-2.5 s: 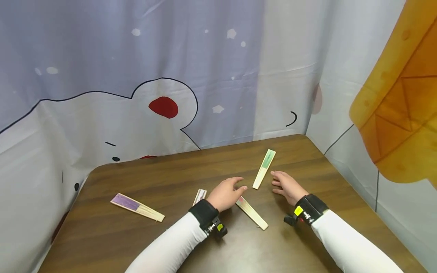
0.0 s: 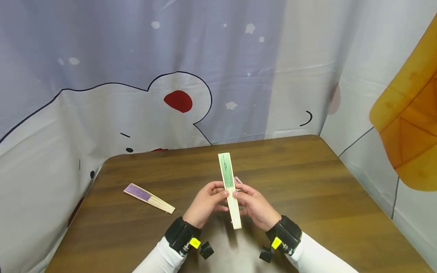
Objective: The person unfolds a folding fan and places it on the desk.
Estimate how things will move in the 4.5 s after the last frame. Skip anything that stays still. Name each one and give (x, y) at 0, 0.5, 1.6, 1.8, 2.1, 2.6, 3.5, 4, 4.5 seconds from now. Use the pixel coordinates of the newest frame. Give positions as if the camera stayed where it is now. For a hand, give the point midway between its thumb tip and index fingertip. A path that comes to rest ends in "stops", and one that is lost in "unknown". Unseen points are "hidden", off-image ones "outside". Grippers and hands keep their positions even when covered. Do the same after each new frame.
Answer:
green folding fan: (230, 190) (229, 194) (226, 193) (226, 192) (225, 189) (226, 184) (229, 176) (232, 172) (236, 167)
left hand: (227, 187) (225, 192) (218, 187) (217, 186) (215, 185) (211, 183) (202, 178) (194, 173) (191, 175)
right hand: (229, 188) (227, 195) (228, 197) (229, 196) (232, 194) (234, 190) (242, 183) (248, 179) (254, 176)

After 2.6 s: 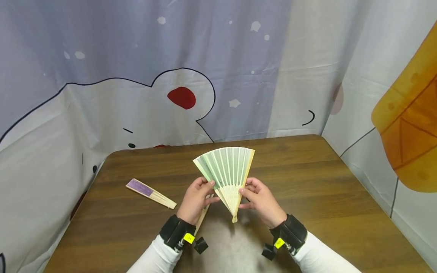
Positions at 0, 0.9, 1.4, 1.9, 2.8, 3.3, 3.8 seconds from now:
green folding fan: (228, 181) (231, 173) (234, 169) (238, 164) (243, 159) (247, 157) (253, 154)
left hand: (213, 180) (204, 175) (197, 170) (193, 171) (190, 175) (191, 177) (201, 177)
right hand: (236, 187) (244, 180) (250, 176) (256, 173) (263, 169) (267, 167) (274, 164)

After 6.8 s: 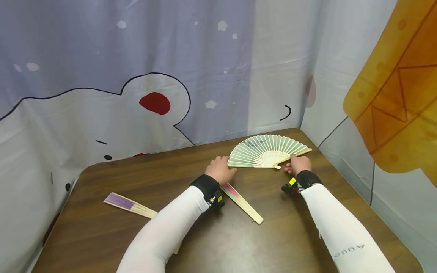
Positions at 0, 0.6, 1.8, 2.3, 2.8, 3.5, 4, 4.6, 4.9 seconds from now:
pink folding fan: (240, 201) (240, 201) (236, 200) (238, 201) (230, 196) (210, 203) (208, 203) (208, 201) (207, 198)
left hand: (230, 163) (218, 174) (225, 189) (231, 189) (221, 189) (202, 192) (200, 193) (201, 191) (197, 190)
right hand: (287, 158) (256, 170) (233, 194) (236, 192) (226, 188) (208, 194) (206, 195) (207, 201) (209, 198)

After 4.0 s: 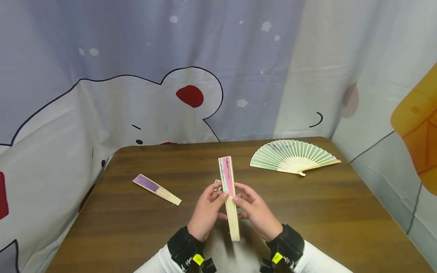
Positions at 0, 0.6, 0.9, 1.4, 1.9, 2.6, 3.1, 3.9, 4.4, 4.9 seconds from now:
pink folding fan: (230, 198) (230, 196) (230, 193) (229, 190) (228, 186) (229, 180) (231, 176) (236, 170) (239, 165) (243, 161)
left hand: (224, 187) (225, 185) (222, 184) (217, 182) (212, 180) (202, 174) (193, 171) (185, 173) (186, 172) (189, 173)
right hand: (229, 190) (231, 195) (233, 193) (234, 192) (238, 188) (243, 184) (248, 180) (255, 176) (261, 174) (266, 171)

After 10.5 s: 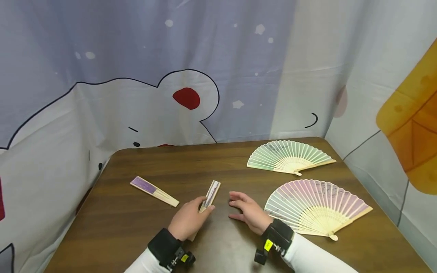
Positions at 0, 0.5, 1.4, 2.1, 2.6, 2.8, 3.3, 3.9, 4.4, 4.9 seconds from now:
white folding fan with red flowers: (206, 207) (212, 211) (219, 207) (222, 200) (220, 198) (220, 197) (220, 195) (220, 189) (219, 185) (220, 179)
left hand: (209, 200) (212, 197) (217, 196) (218, 191) (217, 190) (217, 189) (214, 187) (208, 185) (205, 183) (200, 179)
right hand: (229, 196) (217, 191) (216, 196) (221, 193) (220, 193) (222, 193) (223, 191) (228, 188) (232, 185) (236, 181)

